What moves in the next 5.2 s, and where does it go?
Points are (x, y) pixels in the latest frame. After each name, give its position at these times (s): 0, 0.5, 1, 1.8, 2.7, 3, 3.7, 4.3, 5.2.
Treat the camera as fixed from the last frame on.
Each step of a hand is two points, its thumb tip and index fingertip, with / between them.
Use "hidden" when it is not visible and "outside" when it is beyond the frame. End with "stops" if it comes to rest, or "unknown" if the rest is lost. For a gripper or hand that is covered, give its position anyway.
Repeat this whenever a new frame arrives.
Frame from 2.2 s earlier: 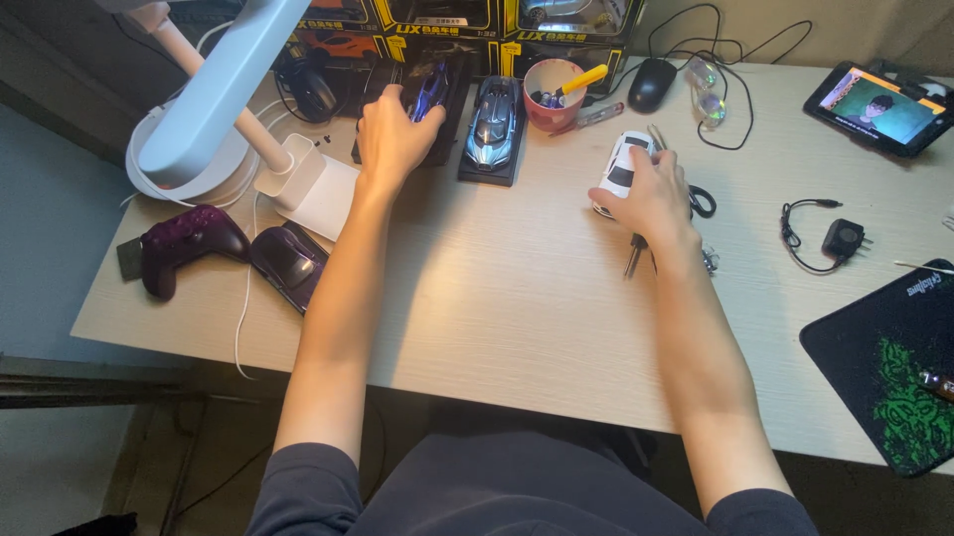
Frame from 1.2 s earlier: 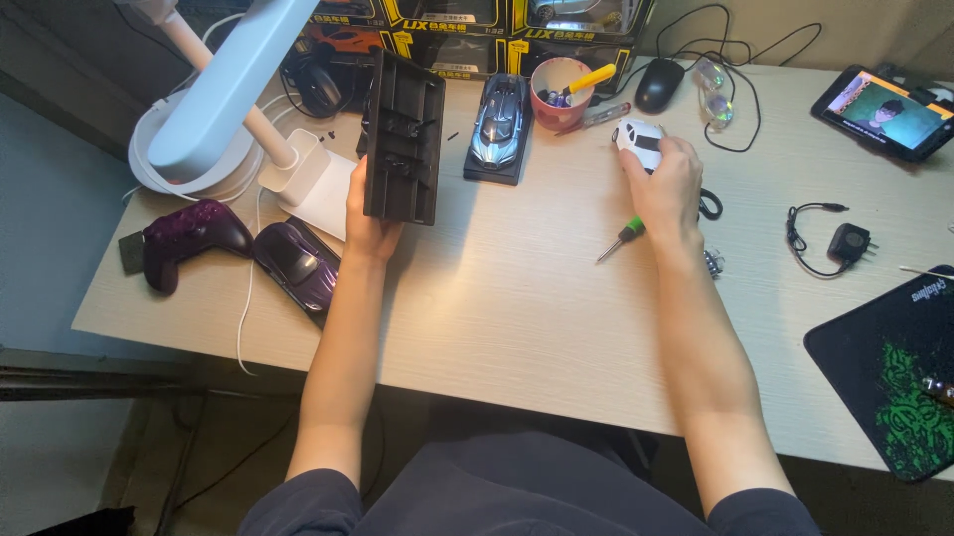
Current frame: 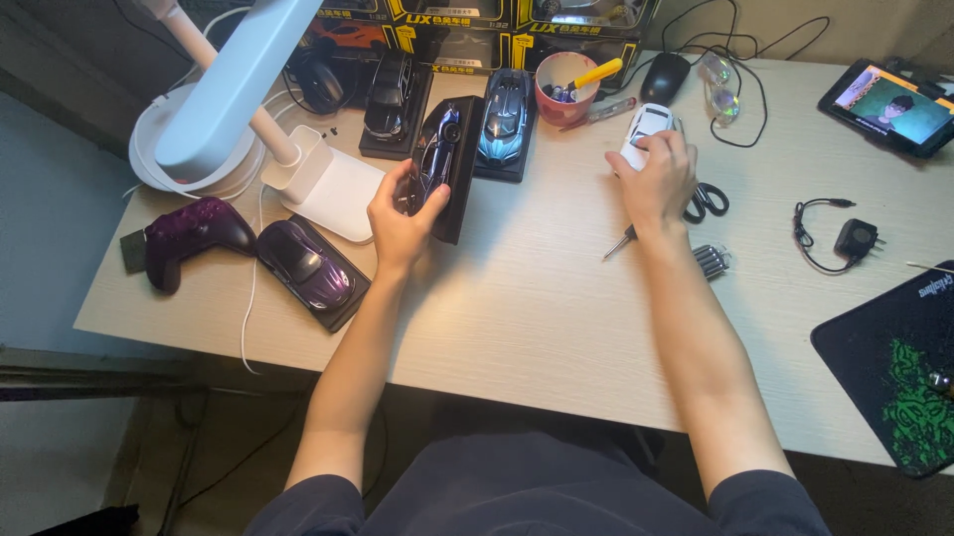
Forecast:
dark blue model car on black display base: (446, 164) (465, 177) (471, 178) (477, 185) (488, 213) (508, 215) (518, 212) (522, 214) (510, 206)
white toy car: (645, 140) (641, 146) (638, 142) (592, 149) stops
left hand: (447, 189)/(412, 161) (465, 200)/(433, 171) (466, 202)/(434, 173) (472, 205)/(441, 173) (458, 204)/(497, 210) (475, 196)/(527, 208) (495, 204)/(523, 198) (491, 215)/(497, 207) (484, 209)/(501, 203)
right hand: (611, 158)/(640, 146) (646, 142)/(648, 130) (655, 174)/(625, 140) (593, 164)/(599, 171) (613, 203)/(617, 202) (505, 246)/(516, 235) (514, 233)/(538, 257) (520, 240)/(537, 253) (522, 241)/(522, 240)

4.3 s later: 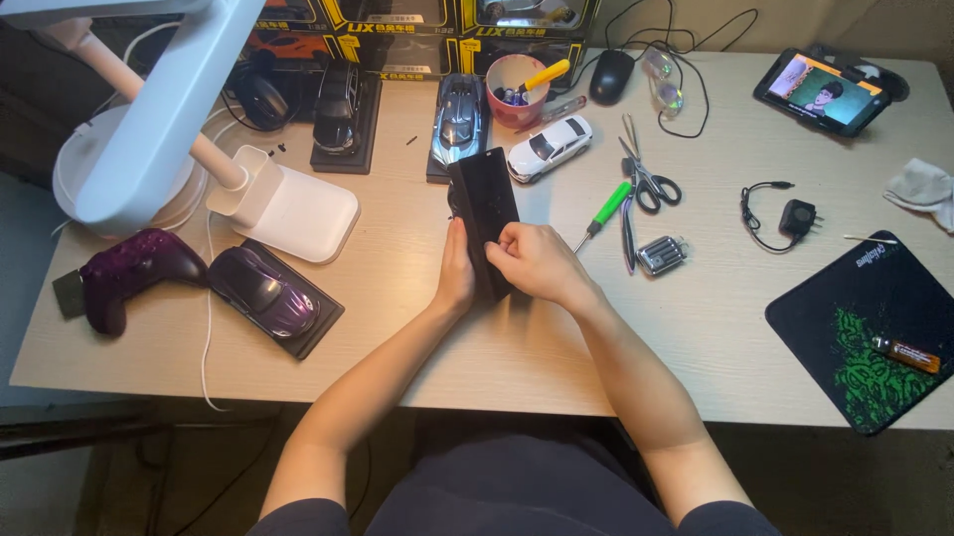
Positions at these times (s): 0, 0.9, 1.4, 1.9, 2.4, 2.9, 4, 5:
left hand: (455, 224)/(460, 215) (448, 220)/(464, 213) (452, 209)/(479, 199) (460, 211)/(485, 199) (447, 204)/(476, 193) (448, 207)/(479, 200) (456, 203)/(488, 205) (459, 204)/(506, 216)
right hand: (487, 250)/(504, 261) (489, 249)/(488, 249) (488, 242)/(483, 238) (495, 234)/(491, 248) (482, 237)/(477, 230) (482, 240)/(482, 229) (493, 236)/(482, 243) (487, 248)/(492, 237)

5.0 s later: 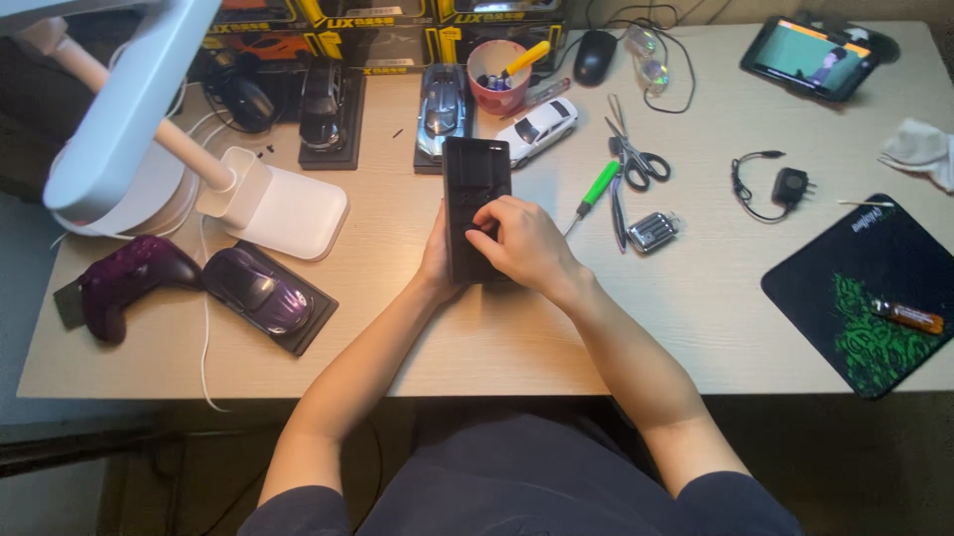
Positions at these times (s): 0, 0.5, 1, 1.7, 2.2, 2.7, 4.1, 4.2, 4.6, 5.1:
left hand: (443, 191)/(490, 201) (440, 193)/(491, 204) (462, 192)/(503, 195) (449, 192)/(500, 201) (448, 190)/(495, 204) (456, 195)/(504, 208) (452, 195)/(511, 212) stops
right hand: (473, 234)/(478, 223) (476, 237)/(479, 226) (480, 227)/(494, 227) (474, 243)/(471, 233) (472, 246)/(477, 215) (480, 244)/(487, 228) (472, 258)/(471, 236) (476, 248)/(482, 245) (477, 250)/(482, 241) (473, 256)/(476, 229)

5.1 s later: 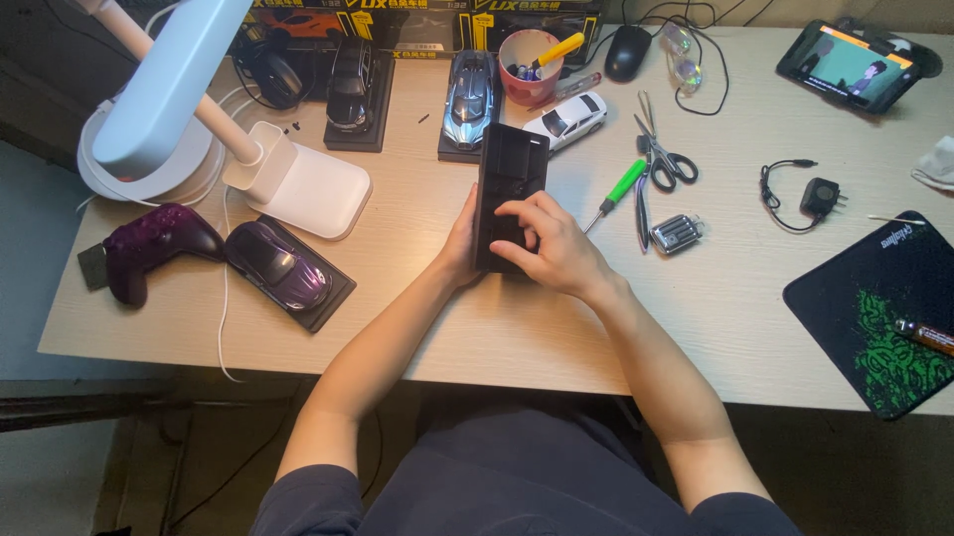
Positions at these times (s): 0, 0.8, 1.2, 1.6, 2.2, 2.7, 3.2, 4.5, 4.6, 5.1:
dark blue model car on black display base: (510, 198) (514, 200) (494, 187) (419, 159) (454, 176) (498, 196) (501, 199) (495, 193) stops
small black screw: hidden hidden (516, 202) (534, 186) (530, 184) hidden hidden hidden hidden hidden
left hand: (476, 183)/(535, 211) (482, 185)/(528, 193) (461, 172)/(503, 168) (380, 159)/(421, 144) (411, 164)/(458, 157) (460, 178)/(511, 178) (467, 180)/(515, 183) (454, 172)/(511, 173) stops
right hand: (496, 245)/(501, 218) (503, 220)/(503, 221) (529, 203)/(528, 204) (543, 187)/(545, 183) (543, 166)/(546, 145) (505, 182)/(518, 178) (509, 190)/(521, 180) (506, 177)/(511, 168) (506, 181)/(513, 174) (506, 178)/(506, 168)

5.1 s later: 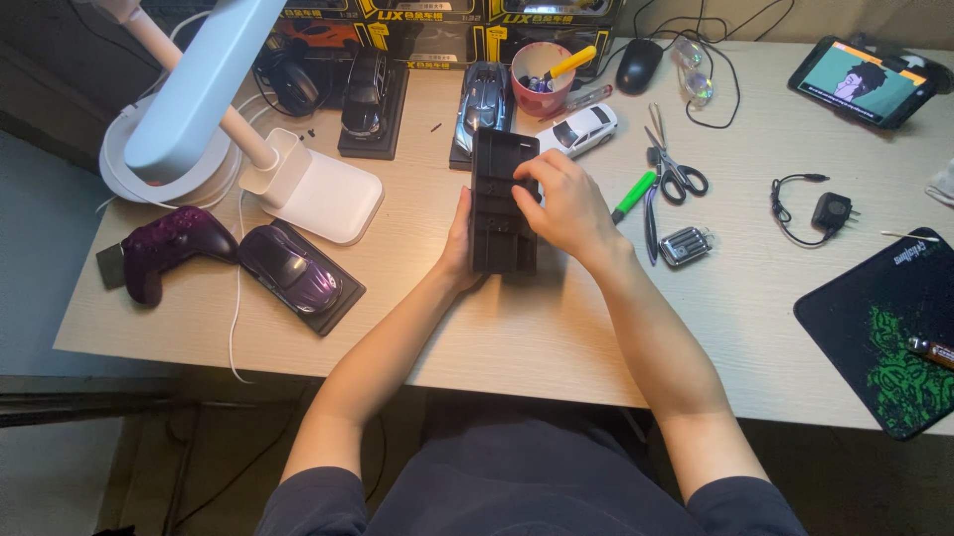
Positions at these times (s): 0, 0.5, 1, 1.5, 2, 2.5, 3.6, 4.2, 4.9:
right hand: (516, 188)/(517, 177) (521, 192)/(528, 189) (525, 180)/(529, 177) (518, 184)/(524, 171) (524, 193)/(522, 204) (524, 195)/(523, 188) (515, 192)/(519, 184) (515, 191)/(525, 184) (516, 192)/(512, 188)

